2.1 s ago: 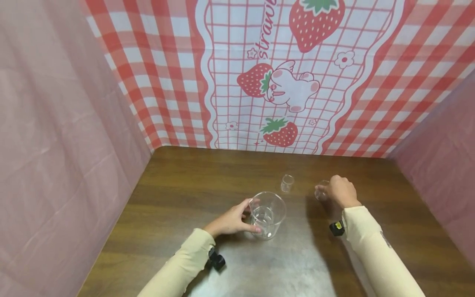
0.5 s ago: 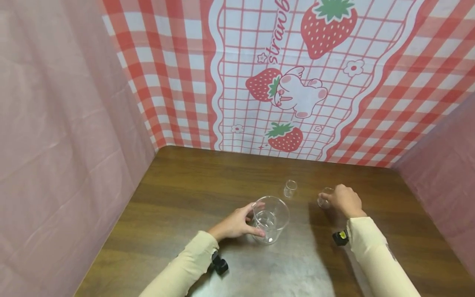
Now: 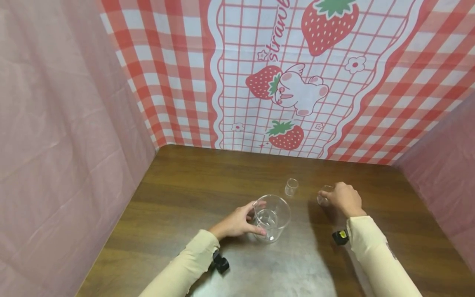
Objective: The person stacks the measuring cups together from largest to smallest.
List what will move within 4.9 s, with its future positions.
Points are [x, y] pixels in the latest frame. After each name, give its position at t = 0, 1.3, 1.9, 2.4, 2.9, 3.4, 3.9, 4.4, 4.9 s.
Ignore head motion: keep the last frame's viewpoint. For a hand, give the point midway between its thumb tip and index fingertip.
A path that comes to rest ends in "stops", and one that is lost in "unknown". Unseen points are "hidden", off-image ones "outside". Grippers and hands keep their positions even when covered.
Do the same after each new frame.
medium clear glass measuring cup: [325, 196] [323, 191] [321, 189] [320, 188] [320, 188] [318, 189] stops
right hand: [329, 195] [326, 186] [325, 184] [324, 183] [324, 183] [321, 183] stops

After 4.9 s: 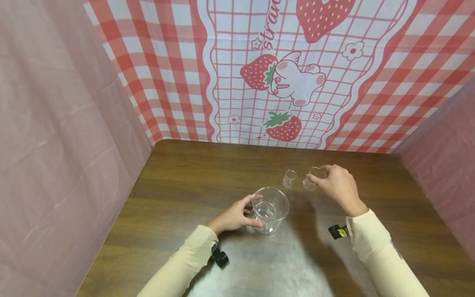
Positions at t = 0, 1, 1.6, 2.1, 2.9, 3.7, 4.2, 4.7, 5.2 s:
medium clear glass measuring cup: [312, 179] [312, 183] [312, 185] [309, 181] [305, 180] [300, 179] [295, 181] [287, 187] [281, 193]
right hand: [316, 173] [317, 177] [317, 179] [314, 176] [309, 175] [304, 174] [299, 178] [290, 183] [283, 189]

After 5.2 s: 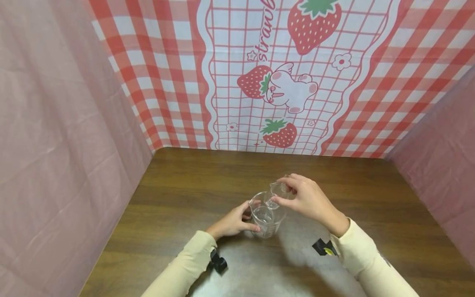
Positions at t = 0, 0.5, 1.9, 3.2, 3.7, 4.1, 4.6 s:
medium clear glass measuring cup: [277, 195] [272, 203] [266, 213] [261, 213] stops
right hand: [279, 192] [273, 198] [266, 209] stops

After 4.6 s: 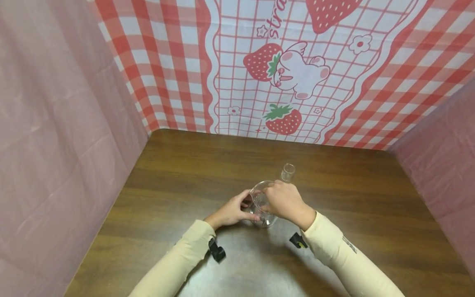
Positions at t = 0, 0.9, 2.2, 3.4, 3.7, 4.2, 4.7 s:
right hand: [265, 202] [265, 199] [275, 183] [282, 175] [283, 175] [285, 178] [291, 190]

